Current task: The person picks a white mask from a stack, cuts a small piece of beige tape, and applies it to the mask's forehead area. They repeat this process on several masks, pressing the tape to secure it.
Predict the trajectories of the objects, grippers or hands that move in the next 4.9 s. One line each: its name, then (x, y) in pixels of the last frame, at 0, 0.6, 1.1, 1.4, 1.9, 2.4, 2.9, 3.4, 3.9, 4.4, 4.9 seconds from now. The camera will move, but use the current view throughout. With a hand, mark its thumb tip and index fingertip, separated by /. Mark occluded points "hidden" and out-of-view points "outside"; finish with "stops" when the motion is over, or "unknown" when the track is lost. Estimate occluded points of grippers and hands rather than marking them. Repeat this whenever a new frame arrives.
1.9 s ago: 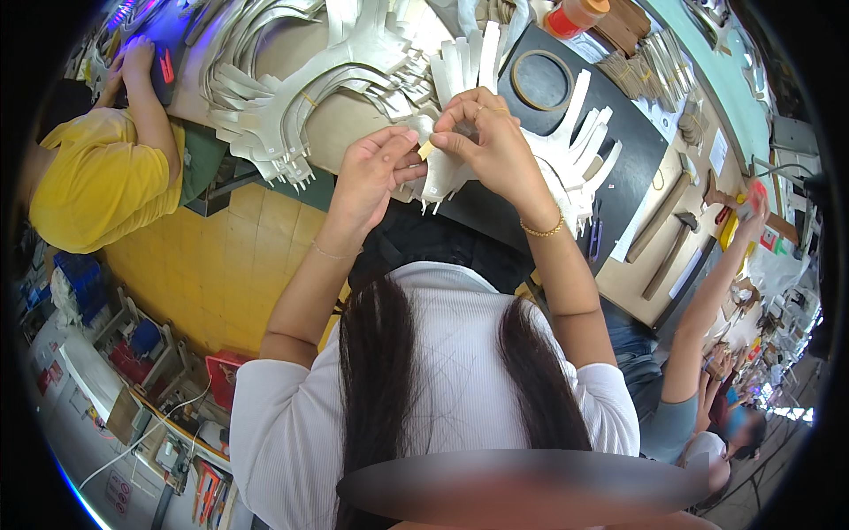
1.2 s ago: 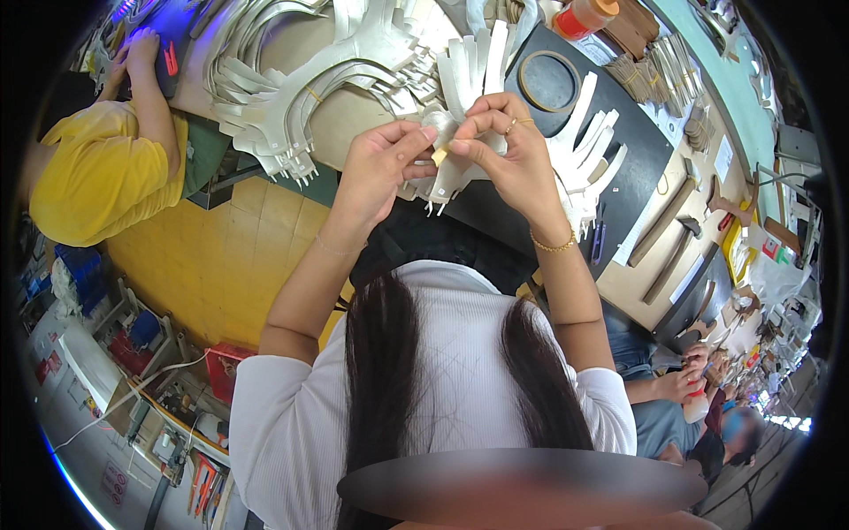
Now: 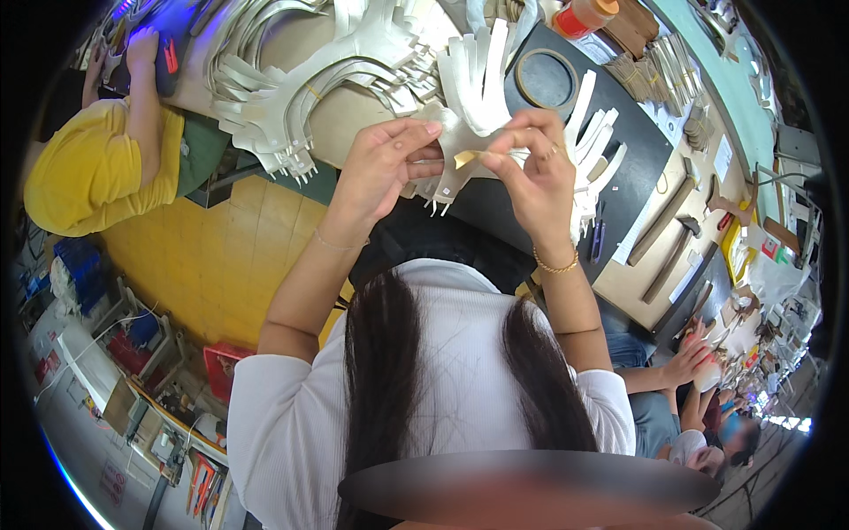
strip of beige tape: (466, 158) (450, 154) (474, 151) (458, 140) (474, 142) (522, 134) (452, 143) (477, 152) (466, 137) (459, 154) (474, 149)
right hand: (476, 166)/(487, 156) (461, 167)/(473, 161) (485, 147)/(501, 138) (467, 142)/(484, 136) (481, 143)/(503, 138) (515, 136)/(546, 138) (464, 146)/(483, 149) (486, 152)/(511, 148) (456, 145)/(479, 143) (476, 173)/(479, 171) (479, 151)/(507, 145)

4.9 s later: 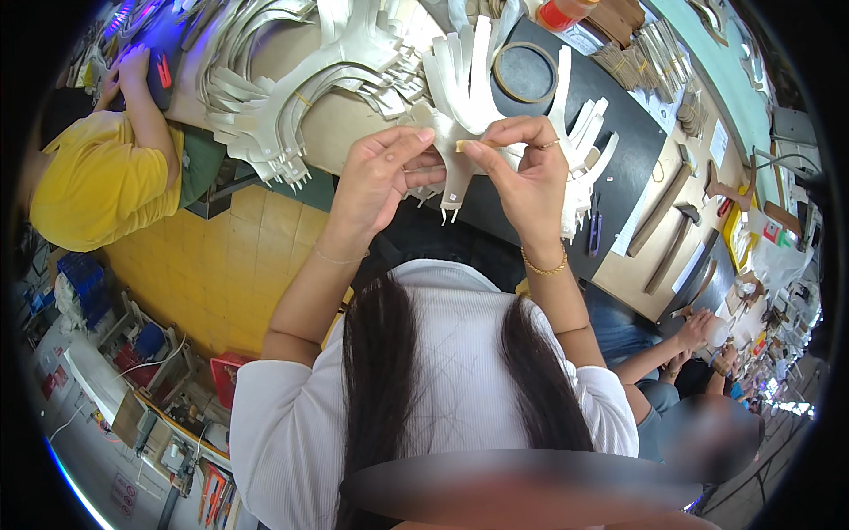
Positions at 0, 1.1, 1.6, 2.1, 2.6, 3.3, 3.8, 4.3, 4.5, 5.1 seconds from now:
white branched mask piece: (511, 151) (502, 138) (504, 153) (508, 151) (496, 149) (484, 132) (484, 126) (484, 126) (484, 126) (494, 131)
strip of beige tape: (462, 146) (467, 169) (452, 148) (468, 142) (518, 145) (577, 101) (458, 222) hidden hidden hidden
beige oval patch: hidden hidden hidden hidden hidden hidden hidden hidden (431, 153) (456, 137)
left hand: (423, 131)/(440, 137) (417, 126)/(431, 133) (419, 131)/(433, 137) (424, 126)/(438, 134) (418, 121)/(433, 129) (391, 115)/(402, 122) (352, 139)/(398, 154) (335, 127)/(432, 152) (332, 124)/(416, 132) (403, 143)/(405, 130)
right hand: (466, 148)/(494, 140) (479, 175)/(504, 181) (459, 149)/(479, 148) (474, 153)/(499, 150) (507, 155)/(541, 160) (536, 148)/(610, 126) (439, 184)/(446, 163) (440, 181)/(435, 167) (454, 173)/(449, 160) (482, 147)/(474, 154)

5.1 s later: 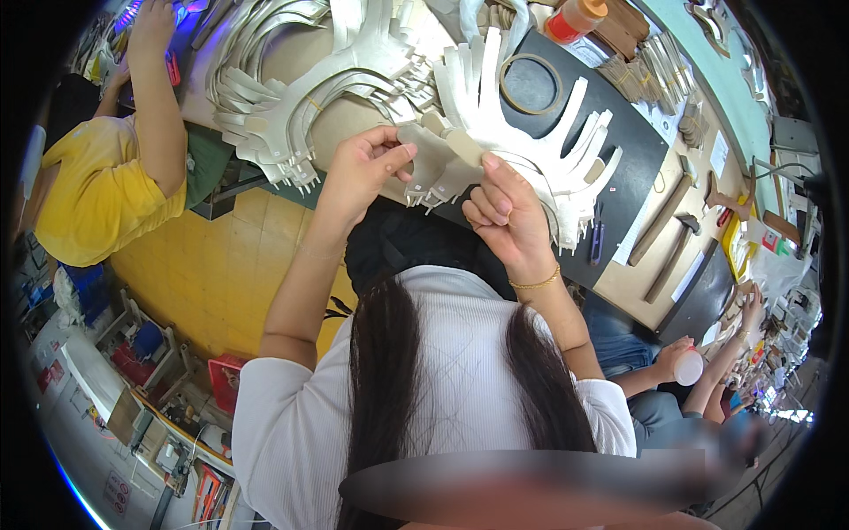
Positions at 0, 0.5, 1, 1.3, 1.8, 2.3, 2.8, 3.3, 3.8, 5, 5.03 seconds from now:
white branched mask piece: (501, 140) (502, 150) (502, 151) (501, 152) (500, 152) (500, 159) (501, 163) (502, 166) stops
strip of beige tape: hidden (468, 228) (462, 228) (461, 228) (461, 228) (463, 246) (465, 244) (460, 245) (469, 249) stops
beige oval patch: (466, 146) (429, 160) (428, 160) (428, 162) (426, 163) (421, 166) (421, 173) (424, 177) (419, 174) (428, 181) (429, 181)
left hand: (413, 151)/(414, 137) (418, 169)/(426, 150) (422, 162)/(429, 156) (420, 158)/(427, 159) (420, 159)/(426, 159) (407, 157)/(416, 162) (409, 167)/(416, 169) (415, 172)/(419, 176) (428, 185)/(428, 185) (410, 167)/(420, 177) (413, 173)/(423, 180)
right hand: (491, 157)/(483, 163) (457, 167)/(449, 171) (454, 169)/(446, 171) (452, 171)/(445, 172) (450, 170)/(445, 173) (461, 177)/(453, 204) (454, 181)/(450, 196) (437, 187)/(431, 177) (441, 193)/(437, 183) (448, 186)/(440, 181) (448, 188)/(440, 182)

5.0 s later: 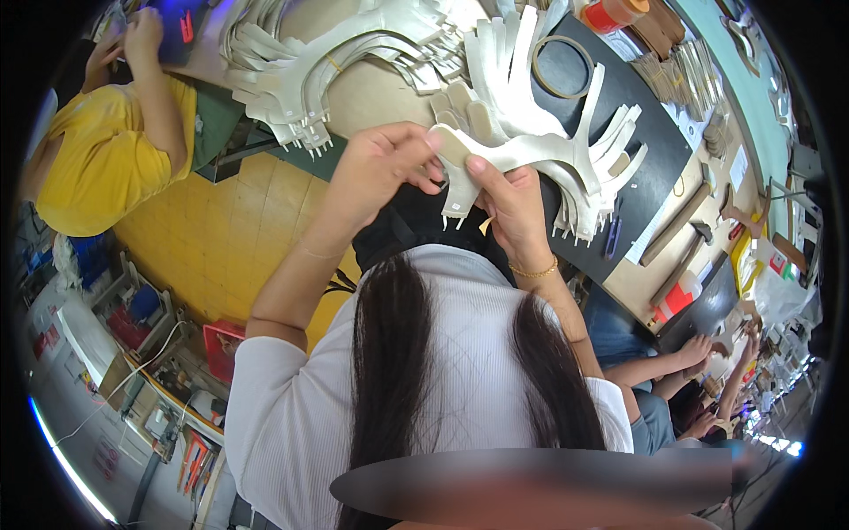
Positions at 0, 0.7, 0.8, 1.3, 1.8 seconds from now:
white branched mask piece: (529, 147) (475, 109) (391, 51) (348, 25) (348, 25)
strip of beige tape: (484, 225) (514, 216) (526, 208) hidden hidden
beige oval patch: (451, 147) (374, 115) (293, 92) (249, 77) (249, 77)
left hand: (435, 137)/(444, 146) (377, 128)/(386, 120) (296, 98)/(310, 88) (222, 86)/(223, 81) (461, 141)/(440, 85)
right hand: (469, 157)/(461, 151) (499, 172)/(523, 114) (523, 156)/(552, 93) (554, 136)/(573, 95) (503, 143)/(515, 105)

